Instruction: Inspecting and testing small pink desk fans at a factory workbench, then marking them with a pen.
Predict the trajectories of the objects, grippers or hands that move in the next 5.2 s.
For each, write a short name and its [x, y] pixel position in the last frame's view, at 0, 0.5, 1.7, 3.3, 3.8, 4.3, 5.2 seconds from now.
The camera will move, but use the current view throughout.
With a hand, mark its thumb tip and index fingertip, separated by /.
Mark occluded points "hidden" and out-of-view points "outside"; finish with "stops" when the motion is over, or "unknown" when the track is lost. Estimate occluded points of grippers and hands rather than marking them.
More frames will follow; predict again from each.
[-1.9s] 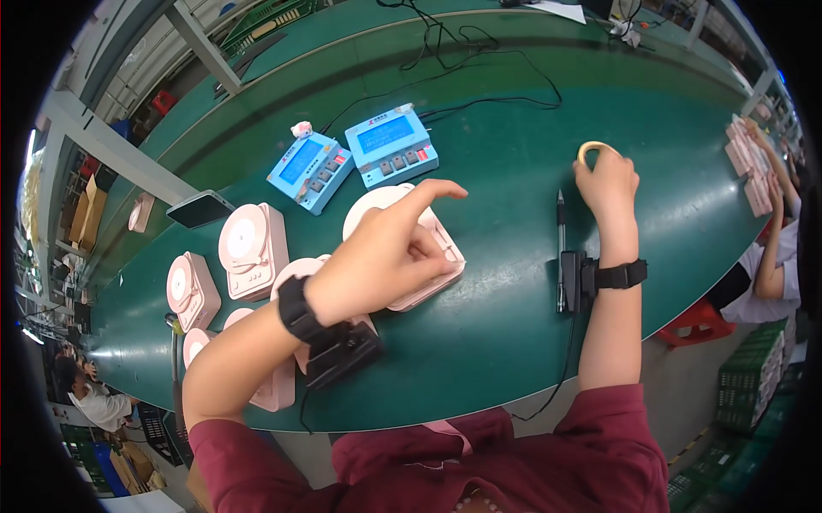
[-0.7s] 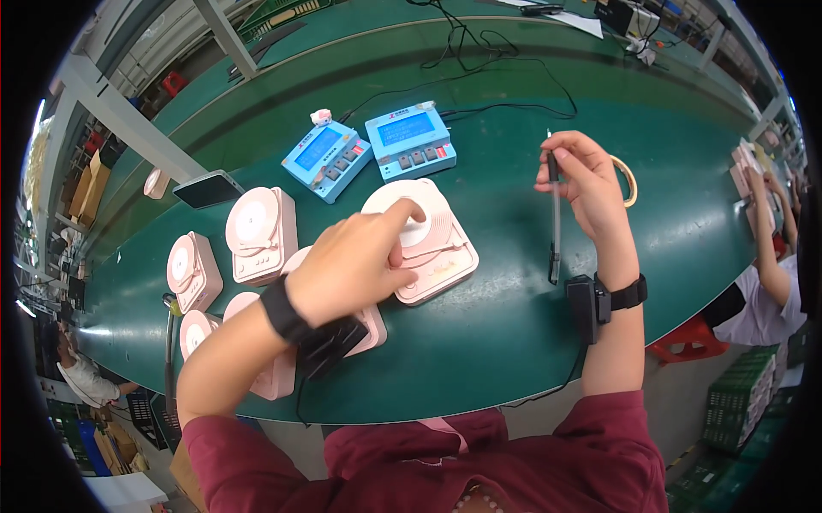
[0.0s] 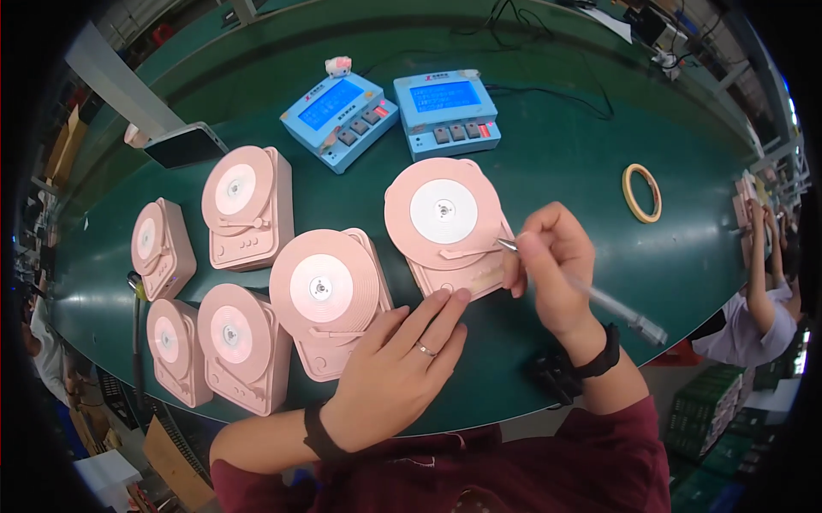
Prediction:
clear pen with black cap: [584, 290] [592, 296] [594, 300] [598, 300] [600, 301] [600, 299] [489, 298]
pink turntable-style fan: hidden hidden hidden [248, 80] [248, 80] [248, 80] [321, 32]
right hand: [524, 232]/[521, 250] [504, 256]/[541, 286] [509, 261]/[547, 288] [513, 255]/[546, 285] [512, 258]/[547, 287] [514, 255]/[549, 285] [441, 308]/[467, 254]

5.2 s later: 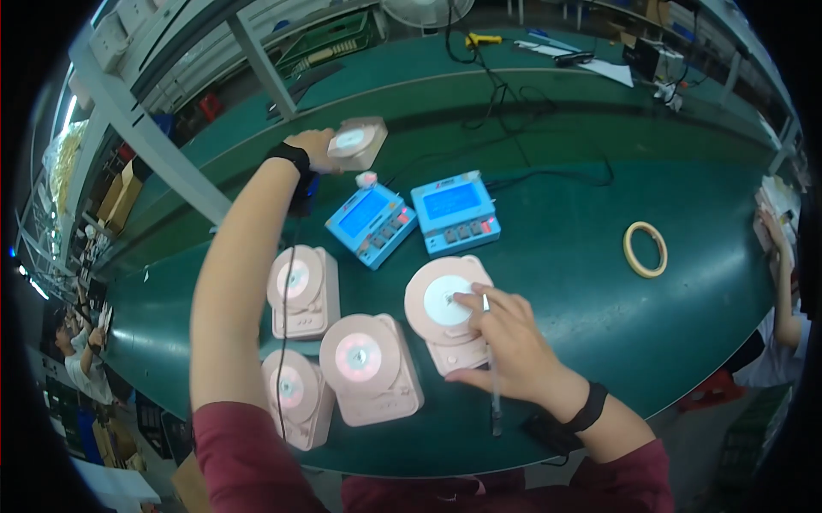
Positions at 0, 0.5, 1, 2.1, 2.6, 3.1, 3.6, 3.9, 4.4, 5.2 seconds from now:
clear pen with black cap: [493, 366] [483, 377] [488, 338] [645, 273] [644, 290] [626, 292] [634, 288] [641, 305] [608, 333] [542, 379]
pink turntable-style fan: [452, 312] [467, 277] [466, 301] [573, 231] [573, 222] [542, 246] [546, 237] [548, 244] [516, 292] [70, 216]
pink turntable-style fan: [356, 144] [374, 136] [340, 178] [480, 355] [475, 347] [476, 352] [478, 346] [480, 349] [433, 345] [458, 365]
left hand: [341, 172]/[332, 137] [382, 138]/[354, 126] [316, 226]/[292, 153] [457, 424]/[477, 408] [452, 421]/[476, 399] [456, 427]/[480, 403] [453, 428]/[463, 414] [453, 435]/[466, 418] [538, 370]/[559, 305] [52, 266]/[34, 236]
right hand: [455, 374]/[471, 332] [456, 381]/[468, 341] [476, 334]/[502, 287] [620, 244]/[586, 208] [637, 246]/[595, 208] [603, 253]/[563, 224] [608, 247]/[567, 222] [615, 261]/[570, 230] [567, 370]/[549, 267] [505, 369]/[523, 313]

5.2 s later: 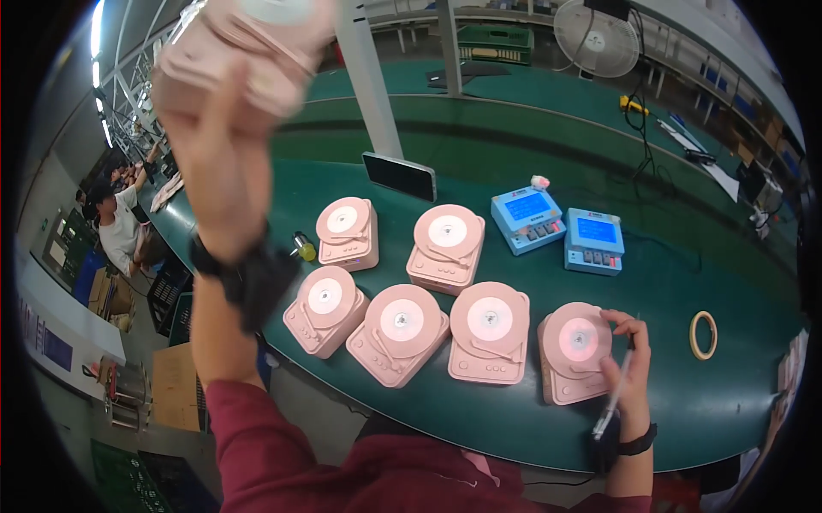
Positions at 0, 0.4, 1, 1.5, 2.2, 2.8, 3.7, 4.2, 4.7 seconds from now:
clear pen with black cap: [615, 391] [587, 381] [590, 379] [592, 381] [591, 384] [588, 387] [548, 413] [570, 365] [587, 382]
pink turntable-style fan: [247, 51] [272, 7] outside hidden hidden hidden outside outside hidden
pink turntable-style fan: [347, 232] [347, 232] [347, 232] [347, 232] [352, 232] [281, 198] [414, 273] [503, 235] [558, 230]
left hand: [239, 64]/[212, 30] outside outside [306, 22]/[298, 8] [359, 269]/[337, 208] [293, 239]/[262, 149] [433, 333]/[452, 250] [516, 308]/[548, 204] [548, 290]/[573, 218]
right hand: [596, 372]/[618, 335] [562, 382]/[589, 338] [560, 392]/[594, 341] [566, 389]/[599, 337] [564, 388]/[598, 333] [566, 386]/[597, 336] [492, 397]/[554, 308] [524, 311]/[587, 276] [562, 322]/[613, 275]

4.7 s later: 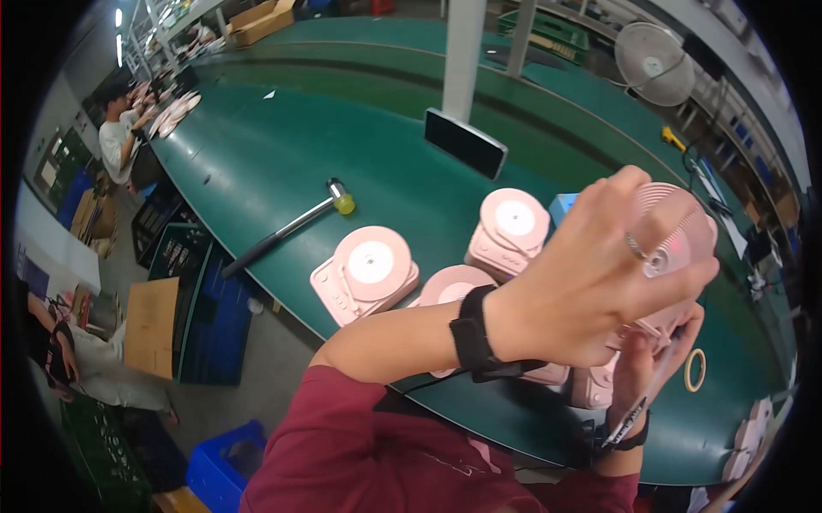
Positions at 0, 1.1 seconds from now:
clear pen with black cap: [642, 395] [680, 362]
left hand: [644, 313]/[706, 270] [614, 351]/[670, 186]
right hand: [642, 342]/[672, 306] [638, 340]/[638, 279]

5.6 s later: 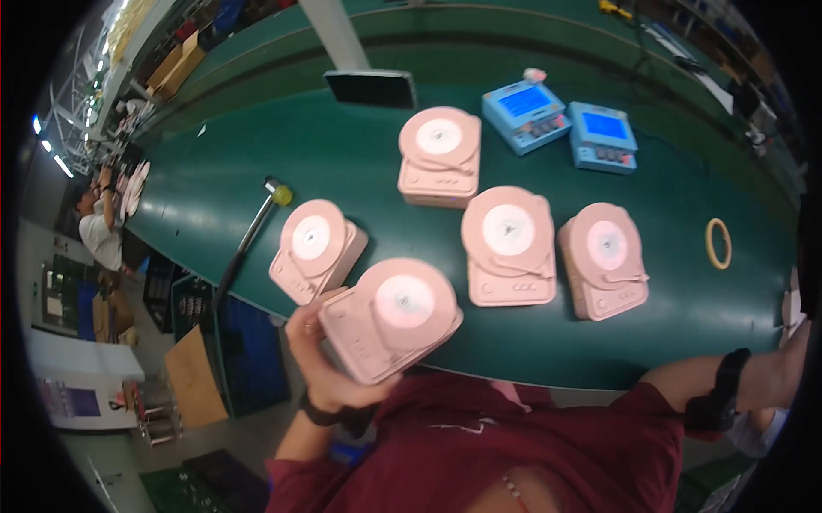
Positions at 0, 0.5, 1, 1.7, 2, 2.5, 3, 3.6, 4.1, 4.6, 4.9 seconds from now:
pink turntable-style fan: [392, 318] [393, 289] [393, 286] [395, 289] [397, 288] [419, 305] [458, 276] [475, 273] stops
pink turntable-style fan: [510, 245] [510, 245] [510, 245] [510, 245] [510, 245] [510, 245] [538, 239] [553, 236] stops
left hand: [394, 370]/[314, 301] [385, 333]/[330, 288] [382, 330]/[338, 287] [383, 330]/[345, 289] [384, 330]/[348, 289] [414, 359]/[372, 313] [434, 347]/[417, 274] [430, 170]/[387, 138] [438, 180]/[392, 138] [437, 184]/[395, 139] [442, 185]/[396, 136]

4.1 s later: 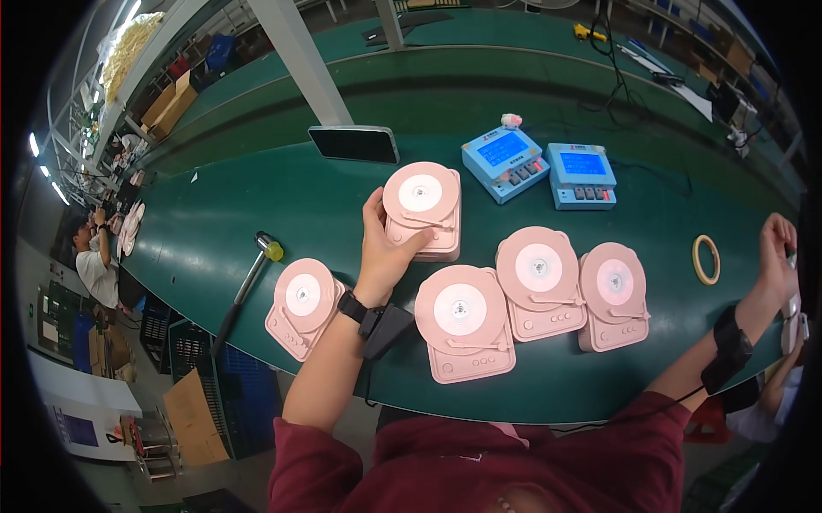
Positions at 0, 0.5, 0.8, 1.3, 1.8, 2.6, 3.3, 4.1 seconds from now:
left hand: [427, 232]/[383, 190] [426, 237]/[385, 191] [431, 237]/[386, 189] [434, 238]/[385, 192] [433, 235]/[384, 189] [398, 237]/[389, 191] stops

